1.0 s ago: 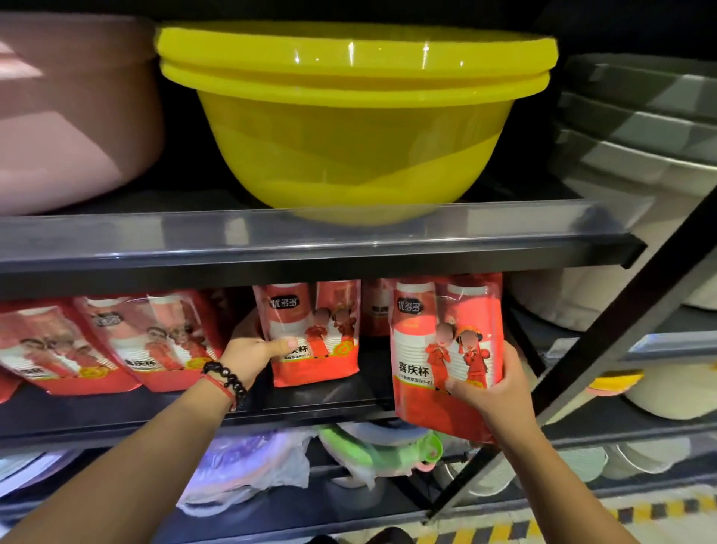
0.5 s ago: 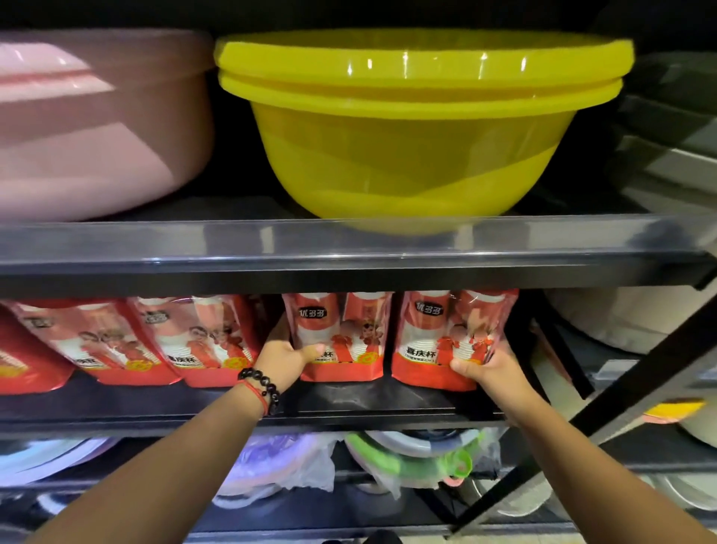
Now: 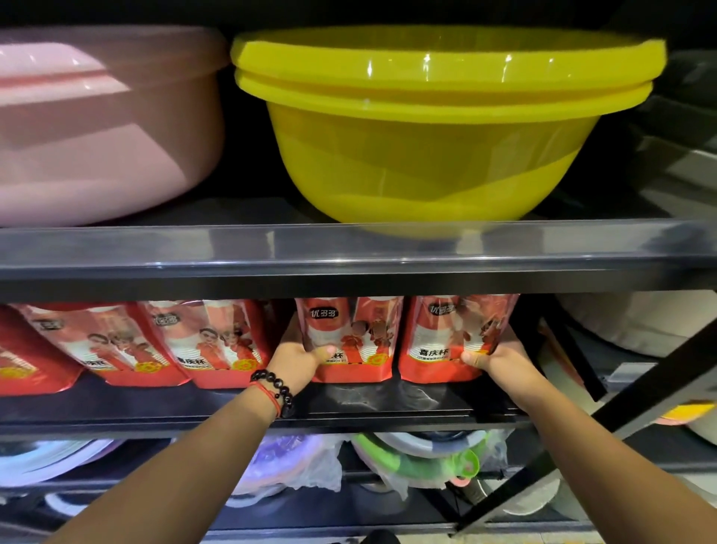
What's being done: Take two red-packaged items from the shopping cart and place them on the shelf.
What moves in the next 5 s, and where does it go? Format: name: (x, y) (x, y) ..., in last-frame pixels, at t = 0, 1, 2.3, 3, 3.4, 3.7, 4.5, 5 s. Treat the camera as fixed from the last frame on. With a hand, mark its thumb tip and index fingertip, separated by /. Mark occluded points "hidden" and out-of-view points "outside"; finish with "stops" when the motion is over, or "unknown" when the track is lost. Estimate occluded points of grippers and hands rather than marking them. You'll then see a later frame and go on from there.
left hand: (332, 348)/(320, 364) (330, 375)/(324, 352) (321, 377)/(320, 371) (434, 399)/(406, 363) (436, 368)/(414, 360) (441, 373)/(426, 367) (437, 369)/(419, 367) (404, 398)/(393, 382)
right hand: (460, 358)/(457, 349) (372, 393)/(382, 356) (352, 374)/(356, 369) (467, 376)/(501, 352) (464, 377)/(460, 356) (464, 379)/(463, 350) (463, 367)/(474, 354) (462, 382)/(470, 391)

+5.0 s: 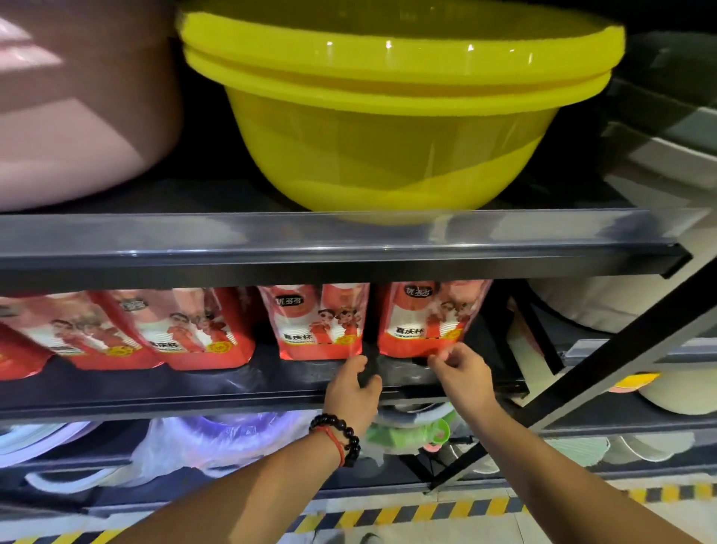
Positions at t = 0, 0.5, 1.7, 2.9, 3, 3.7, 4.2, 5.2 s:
red pack of paper cups: (185, 328) (185, 328) (217, 330) (233, 329) stops
red pack of paper cups: (76, 331) (76, 331) (76, 331) (93, 329) stops
red pack of paper cups: (16, 353) (16, 353) (16, 353) (16, 353) (16, 353) (16, 332) (2, 333) outside
left hand: (376, 376)/(366, 361) (161, 372)/(148, 363) (178, 354)/(178, 361) (70, 358)/(60, 344) (49, 368)/(44, 358) outside outside outside
right hand: (431, 359)/(438, 368) (200, 370)/(225, 338) (212, 351)/(225, 343) (110, 357)/(138, 348) (107, 374)/(151, 353) outside/(6, 361) (2, 367)/(13, 358) outside

